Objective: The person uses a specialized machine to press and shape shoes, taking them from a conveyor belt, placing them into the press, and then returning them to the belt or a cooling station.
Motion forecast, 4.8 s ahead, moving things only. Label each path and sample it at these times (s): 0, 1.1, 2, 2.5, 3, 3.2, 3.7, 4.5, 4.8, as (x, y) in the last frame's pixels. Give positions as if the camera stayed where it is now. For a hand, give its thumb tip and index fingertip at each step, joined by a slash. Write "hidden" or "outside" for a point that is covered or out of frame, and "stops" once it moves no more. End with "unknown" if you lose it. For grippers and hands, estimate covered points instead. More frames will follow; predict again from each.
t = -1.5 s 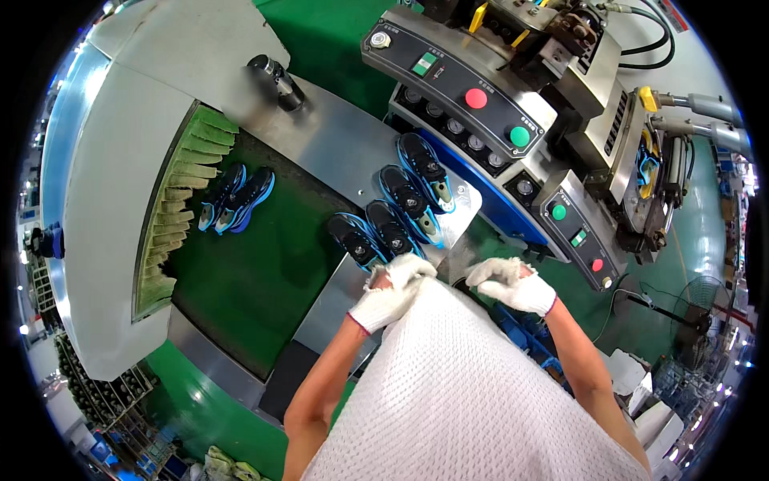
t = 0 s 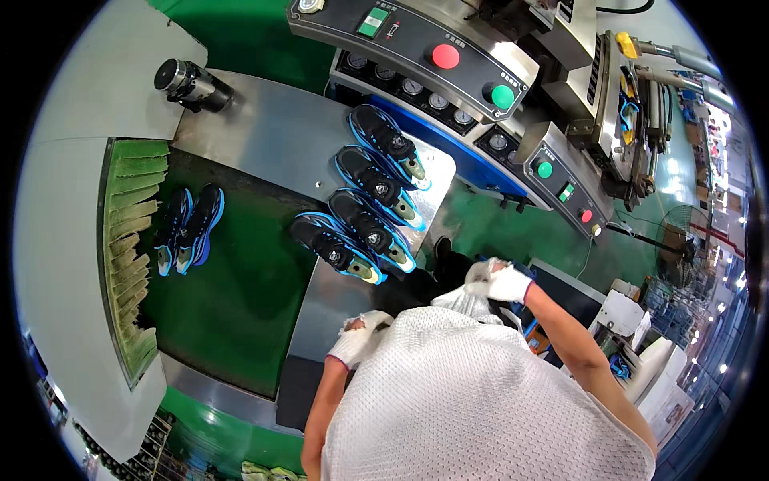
black and blue sneaker: (201, 226) (209, 218) (613, 219) (596, 261) (640, 207) (634, 116) (594, 88) (634, 105) (634, 105)
black and blue sneaker: (627, 111) (627, 111) (627, 111) (603, 92) (637, 125) (587, 151) (294, 304) (326, 296) (285, 309)
black and blue sneaker: (336, 247) (336, 247) (336, 247) (336, 247) (336, 247) (336, 247) (336, 247) (336, 247) (313, 236)
left hand: (385, 332)/(387, 322) (216, 232)/(200, 221) (609, 184)/(617, 163) (603, 107)/(594, 77) (627, 124)/(620, 92) (559, 167)/(565, 117) (291, 305)/(267, 304) (331, 309)/(325, 311) (290, 328)/(274, 323)
right hand: (469, 292)/(470, 285) (496, 270)/(502, 259) (611, 250)/(580, 202) (573, 295)/(579, 293) (628, 231)/(625, 229) (642, 118)/(640, 115) (593, 84)/(594, 89) (399, 264)/(388, 215) (325, 264)/(330, 229)

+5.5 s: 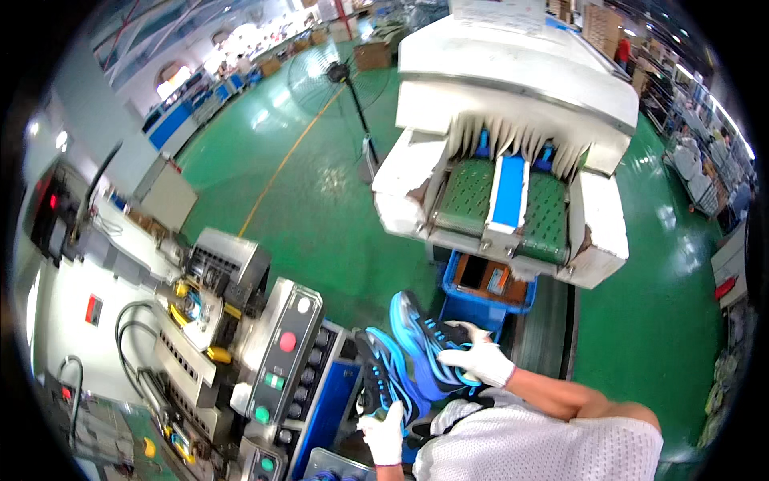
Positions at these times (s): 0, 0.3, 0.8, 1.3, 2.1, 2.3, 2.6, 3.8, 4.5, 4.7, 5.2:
black and blue sneaker: outside outside outside outside outside outside outside (181, 430) (192, 404) (185, 394) (167, 405)
black and blue sneaker: (387, 375) (465, 197) (468, 165) stops
black and blue sneaker: (172, 430) (172, 430) (172, 430) (172, 430) (172, 430) (172, 430) (172, 430) outside outside outside outside
black and blue sneaker: (430, 345) (547, 216) (545, 178) stops
left hand: (399, 403)/(372, 405) (464, 224)/(434, 197) (438, 306)/(423, 288) outside outside outside outside outside outside outside outside
right hand: (441, 358)/(451, 325) (544, 231)/(568, 215) (466, 191)/(437, 143) outside (352, 430)/(349, 418) (339, 477)/(342, 465) outside (185, 429)/(185, 427) (186, 410)/(188, 405) (183, 402)/(182, 398) (279, 429)/(252, 433)

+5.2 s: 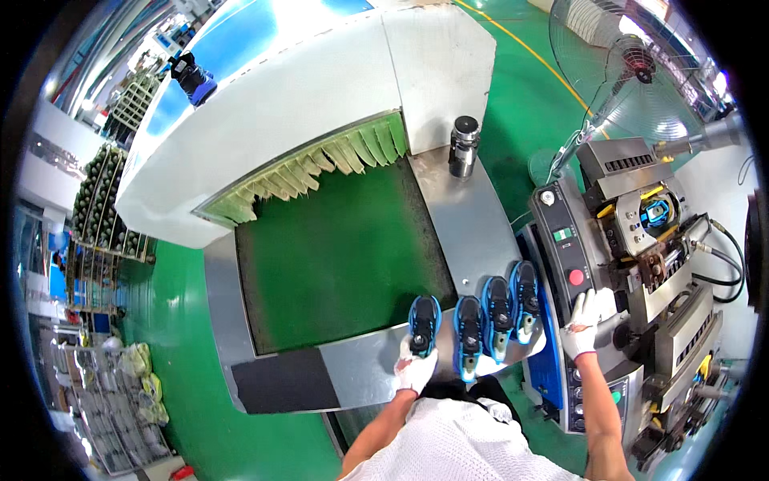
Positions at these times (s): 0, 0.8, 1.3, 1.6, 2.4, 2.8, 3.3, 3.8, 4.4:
black and blue sneaker: (681, 377) (681, 377) (681, 377) (681, 377) (681, 377) (681, 377) (681, 377) (681, 377) (668, 367)
black and blue sneaker: (423, 327) (409, 332) outside outside hidden hidden hidden outside outside
black and blue sneaker: (469, 337) (471, 364) outside outside hidden hidden hidden outside outside
left hand: (434, 352)/(408, 341) (399, 344)/(359, 320) outside outside (409, 318)/(412, 312) (372, 261)/(368, 246) (309, 227)/(303, 214) (503, 364)/(528, 327) (667, 377)/(678, 349)
right hand: (561, 321)/(582, 293) (465, 381)/(486, 368) outside outside (514, 456)/(528, 447) (488, 405)/(501, 392) (488, 408)/(501, 400) (503, 404)/(509, 399) (493, 463)/(490, 465)

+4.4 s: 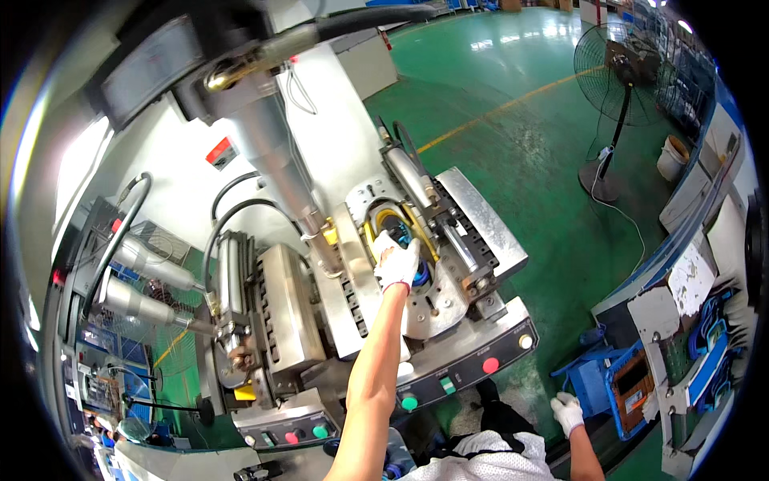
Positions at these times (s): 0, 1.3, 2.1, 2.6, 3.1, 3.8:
black and blue sneaker: (402, 249) outside outside (600, 428) (685, 358) (691, 356)
black and blue sneaker: hidden (363, 469) outside (644, 438) (704, 422) (704, 419)
left hand: (415, 244)/(382, 234) outside outside (574, 455)/(571, 425) (664, 387)/(668, 352) (676, 383)/(677, 340)
right hand: (553, 403)/(559, 397) (387, 472)/(375, 450) outside (622, 456)/(610, 460) (675, 432)/(690, 435) (682, 451)/(686, 444)

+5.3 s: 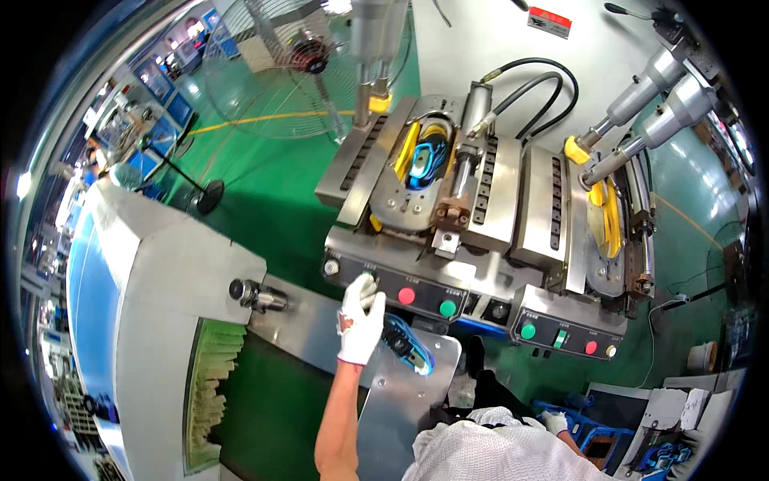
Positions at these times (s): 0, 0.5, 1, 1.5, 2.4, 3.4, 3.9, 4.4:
black and blue sneaker: (427, 156) (431, 156) (394, 193) (367, 417) (508, 400) (633, 462) stops
black and blue sneaker: (407, 344) (407, 344) (407, 344) (399, 338) (553, 416) outside outside outside
left hand: (382, 297)/(368, 278) (435, 166)/(411, 147) (385, 220)/(349, 201) (392, 425)/(370, 424) (494, 416)/(479, 388) (614, 462)/(630, 444) (605, 462)/(630, 448) (610, 463)/(635, 452)
right hand: (542, 413)/(541, 416) (549, 406)/(548, 408) (534, 376)/(542, 374) (422, 351)/(428, 317) (535, 424)/(522, 441) outside outside outside

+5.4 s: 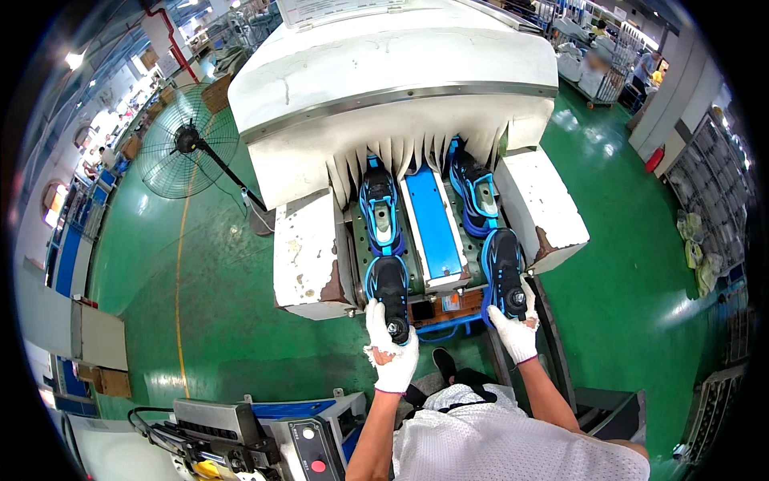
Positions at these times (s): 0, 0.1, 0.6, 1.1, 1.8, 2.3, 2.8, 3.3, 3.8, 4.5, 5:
black and blue sneaker: (388, 298) (388, 298) (387, 293) (386, 289) (381, 277) (383, 272) (383, 264) (390, 281) (387, 277) (401, 267) (385, 263)
black and blue sneaker: (503, 275) (503, 274) (505, 266) (504, 260) (507, 244) (517, 241) (524, 245) (520, 242) (521, 245) (510, 233) (510, 233)
left hand: (408, 329)/(380, 304) (408, 329)/(380, 304) (408, 326)/(380, 300) (406, 322)/(377, 295) (400, 306)/(376, 281) (397, 301)/(379, 277) (395, 291)/(376, 266) (394, 290)/(375, 263) (397, 279)/(372, 253) (404, 285)/(372, 256) (404, 295)/(364, 270)
right hand: (491, 312)/(521, 280) (491, 312)/(520, 280) (490, 308)/(520, 276) (488, 302)/(519, 272) (484, 290)/(519, 254) (484, 277)/(517, 248) (486, 289)/(518, 254) (481, 286)/(508, 257) (479, 301)/(519, 268) (430, 342)/(433, 324) (473, 327)/(493, 306)

